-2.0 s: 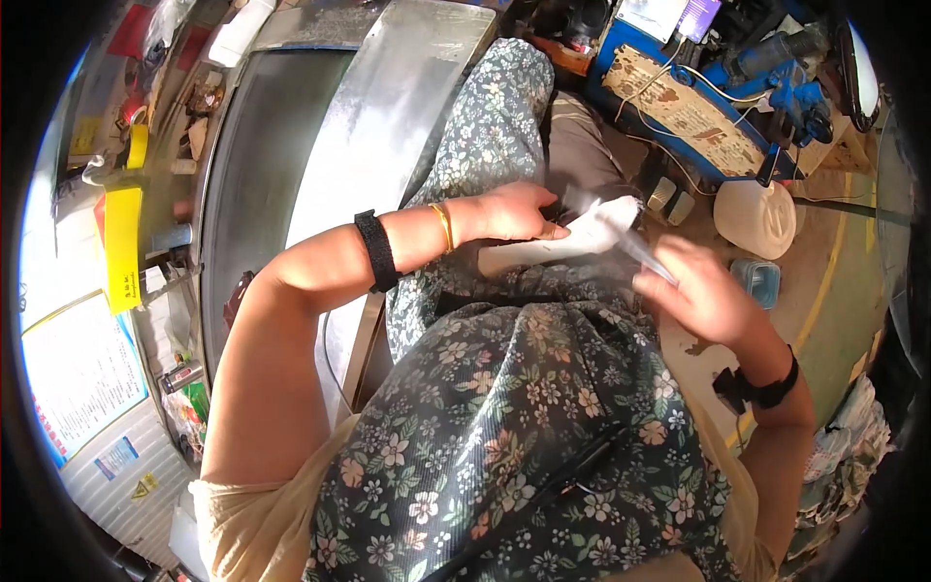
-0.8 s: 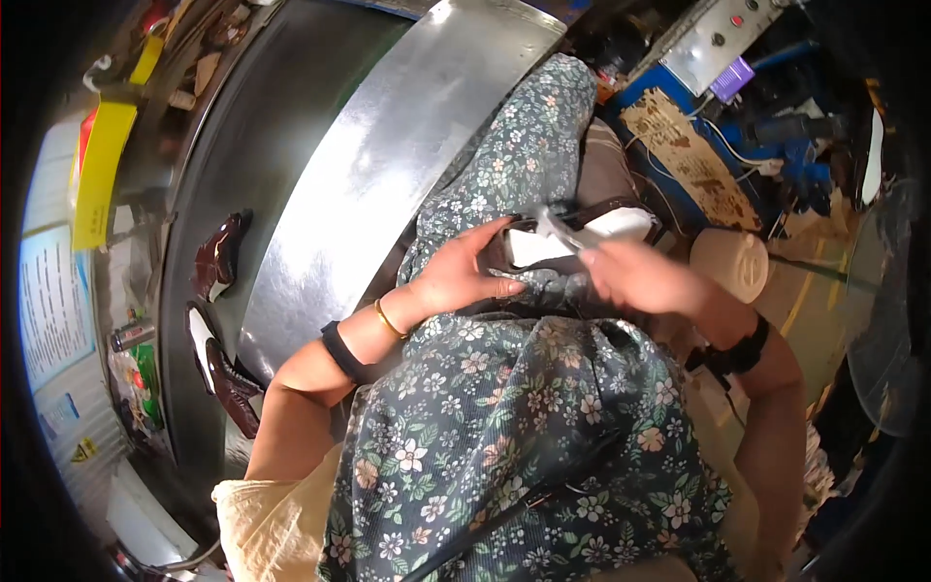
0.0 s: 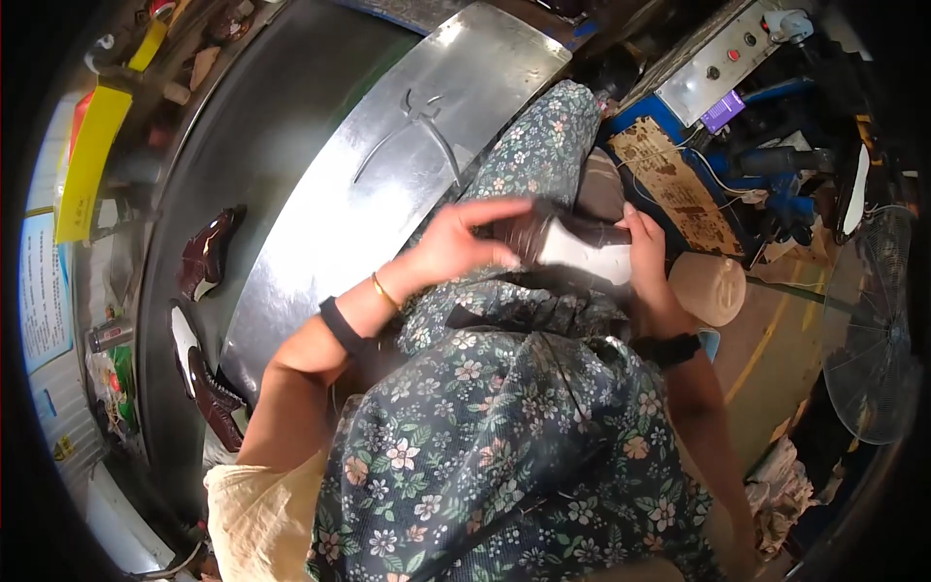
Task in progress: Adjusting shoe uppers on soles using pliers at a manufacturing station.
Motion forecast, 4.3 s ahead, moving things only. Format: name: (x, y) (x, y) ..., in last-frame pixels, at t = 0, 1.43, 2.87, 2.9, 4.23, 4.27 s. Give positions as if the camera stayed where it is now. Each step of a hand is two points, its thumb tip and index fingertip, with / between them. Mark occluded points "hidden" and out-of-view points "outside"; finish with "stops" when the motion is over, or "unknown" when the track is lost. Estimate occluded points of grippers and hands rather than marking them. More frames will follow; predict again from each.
metal lasting pliers: (413, 134) (413, 134) (413, 134) (413, 134) (714, 258) (713, 265)
brown shoe with white insole: (570, 247) (534, 214) (413, 156) stops
brown shoe with white insole: (854, 192) (854, 192) (502, 195) (487, 202) (561, 223) (559, 225)
left hand: (517, 250)/(527, 185) (552, 115)/(549, 115) (527, 140)/(463, 88) (507, 151)/(447, 99) (600, 201)/(594, 149) (602, 203)/(598, 154)
right hand: (617, 215)/(609, 225) (553, 108)/(544, 107) (565, 244)/(566, 185) (551, 219)/(550, 169) (688, 265)/(686, 240) (684, 270)/(682, 242)

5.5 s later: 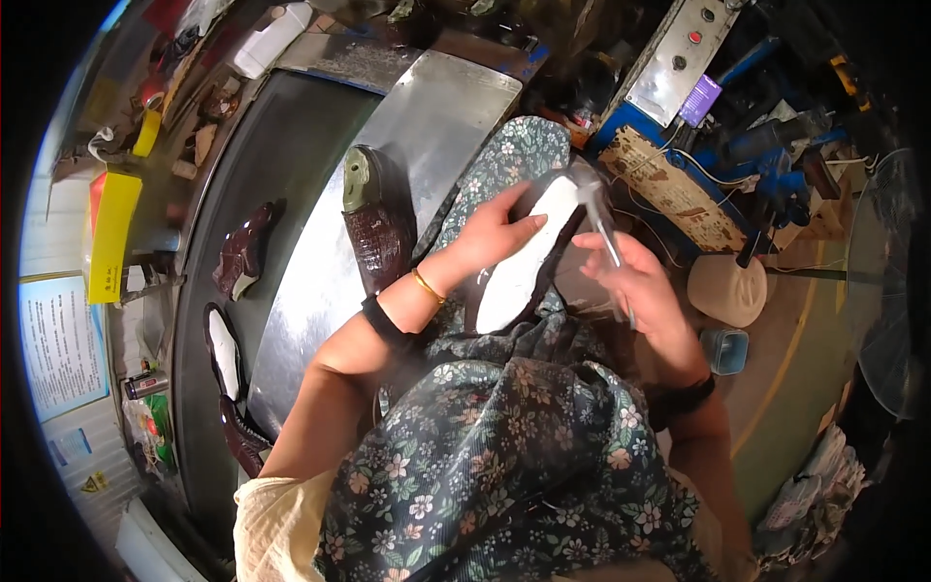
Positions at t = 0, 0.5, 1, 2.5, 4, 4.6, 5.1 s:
metal lasting pliers: (604, 233) (574, 227) (579, 244) (444, 145) (413, 142) stops
brown shoe with white insole: (377, 221) (377, 221) (377, 221) (377, 221) (392, 209) (870, 131) (870, 132)
brown shoe with white insole: (525, 253) (524, 268) (524, 264) (508, 240) (428, 29) stops
left hand: (544, 218)/(531, 186) (547, 220)/(529, 180) (563, 188)/(556, 179) (470, 265)/(421, 185) (377, 201)/(399, 189) (465, 271)/(464, 248) (505, 289)/(506, 264)
right hand: (601, 279)/(584, 242) (571, 253)/(590, 259) (577, 274)/(594, 275) (448, 127)/(452, 124) (418, 230)/(427, 166) (841, 156)/(862, 132) (814, 136)/(835, 112)

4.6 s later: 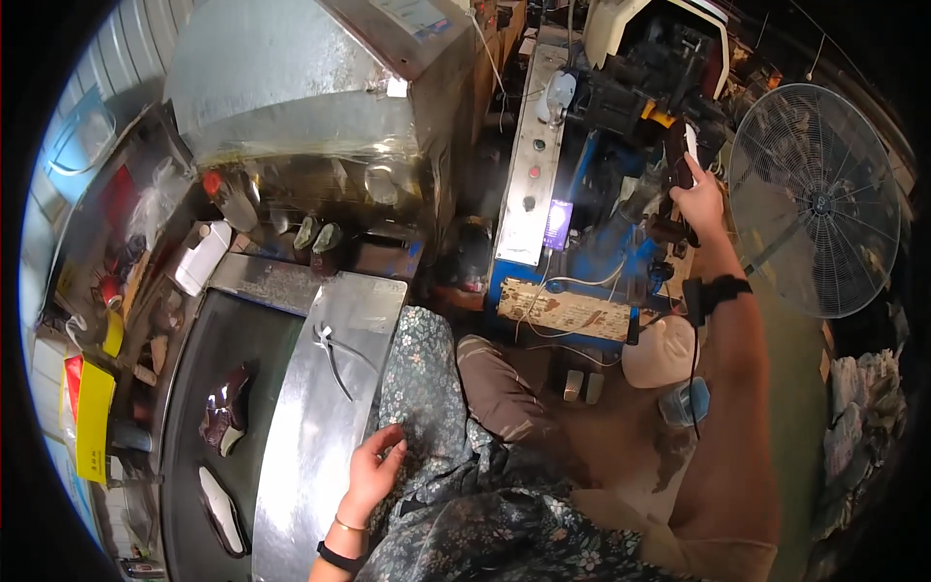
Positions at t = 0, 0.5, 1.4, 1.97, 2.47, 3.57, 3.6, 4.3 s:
brown shoe with white insole: (681, 157) (678, 160) (665, 131) (654, 167) stops
brown shoe with white insole: (224, 409) (224, 409) (221, 396) (217, 377) (373, 471) (402, 413) (404, 411) (379, 431)
left hand: (406, 447)/(399, 429) (440, 451)/(435, 432) (268, 417)/(241, 399) (249, 385)/(240, 354) (389, 357)/(413, 362) (414, 379)/(404, 364) (414, 377)/(404, 362) (374, 386)/(371, 402)
right hand: (675, 194)/(687, 155) (647, 198)/(657, 161) (667, 138)/(663, 114) (419, 360)/(417, 358) (404, 411)/(399, 384) (422, 405)/(442, 404) (424, 400)/(444, 401) (396, 395)/(413, 369)

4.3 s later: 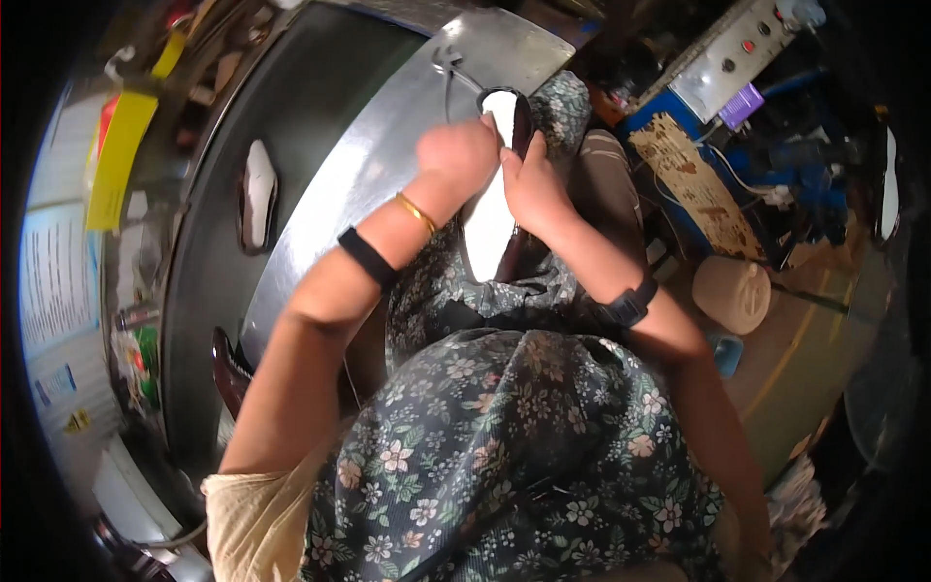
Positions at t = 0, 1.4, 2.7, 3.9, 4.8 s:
metal lasting pliers: (457, 79) (457, 79) (457, 79) (457, 79) (687, 104)
brown shoe with white insole: (887, 182) (887, 182) (881, 174) (555, 23) outside
brown shoe with white insole: (496, 186) (506, 200) (368, 167) (364, 142) (562, 250)
left hand: (488, 134)/(472, 153) (510, 140)/(494, 159) (418, 236)/(399, 201) (407, 173)/(366, 141) (582, 255)/(582, 194)
right hand: (510, 156)/(540, 139) (543, 98)/(531, 104) (859, 185)/(882, 182) (592, 23)/(592, 18) (692, 167)/(677, 181)

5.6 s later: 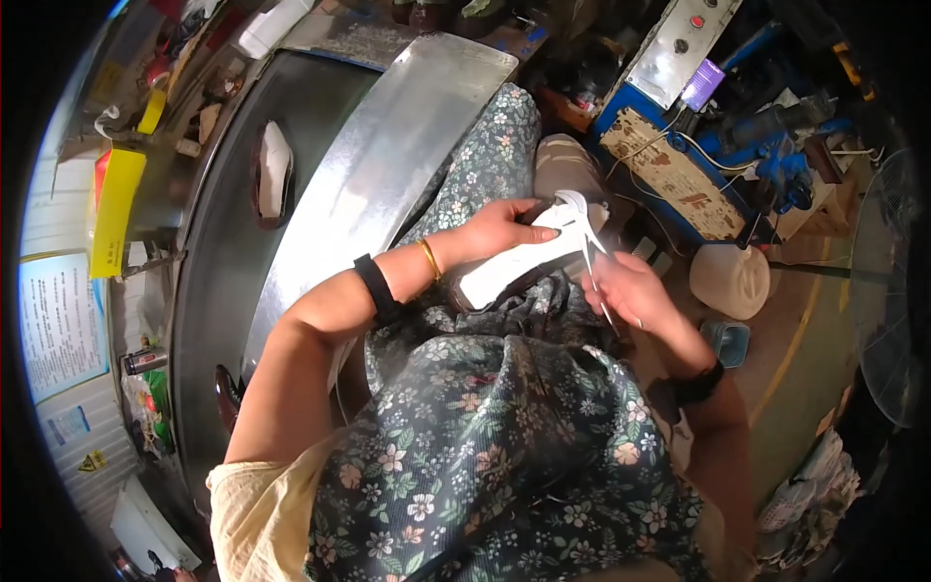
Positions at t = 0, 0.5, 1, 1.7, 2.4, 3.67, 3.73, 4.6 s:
metal lasting pliers: (589, 244) (592, 243) (596, 249) (595, 243) (621, 287) (483, 170) (435, 154) (382, 185)
brown shoe with white insole: (527, 256) (532, 261) (532, 264) (541, 259) (547, 270) (524, 263) (530, 261) (506, 176)
left hand: (554, 237)/(555, 221) (560, 244)/(550, 236) (561, 252)/(546, 234) (561, 257)/(551, 221) (586, 252)/(576, 244) (483, 279)/(490, 240) (474, 281)/(483, 246) (431, 106)/(464, 98)
right hand: (596, 261)/(590, 282) (602, 244)/(597, 264) (600, 268)/(604, 280) (612, 269)/(622, 260) (642, 323)/(641, 304) (513, 206)/(528, 206) (466, 185)/(479, 174) (558, 174)/(521, 175)

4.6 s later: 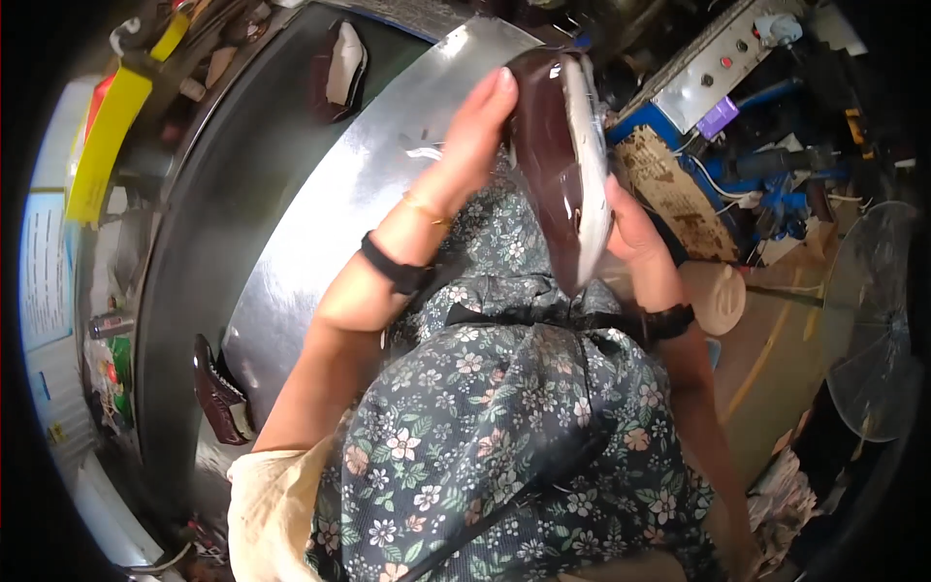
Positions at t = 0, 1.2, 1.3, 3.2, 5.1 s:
brown shoe with white insole: (561, 167) (519, 209) (522, 207) (850, 167) (874, 163)
brown shoe with white insole: (340, 68) (340, 68) (340, 68) (340, 68) (621, 293)
left hand: (507, 83)/(531, 84) (519, 124)/(507, 106) (524, 126)/(509, 107) (478, 207)/(477, 198) (642, 274)/(645, 231)
right hand: (613, 175)/(569, 170) (545, 150)/(533, 149) (542, 151)/(532, 147) (828, 178)/(847, 167) (614, 313)/(638, 272)

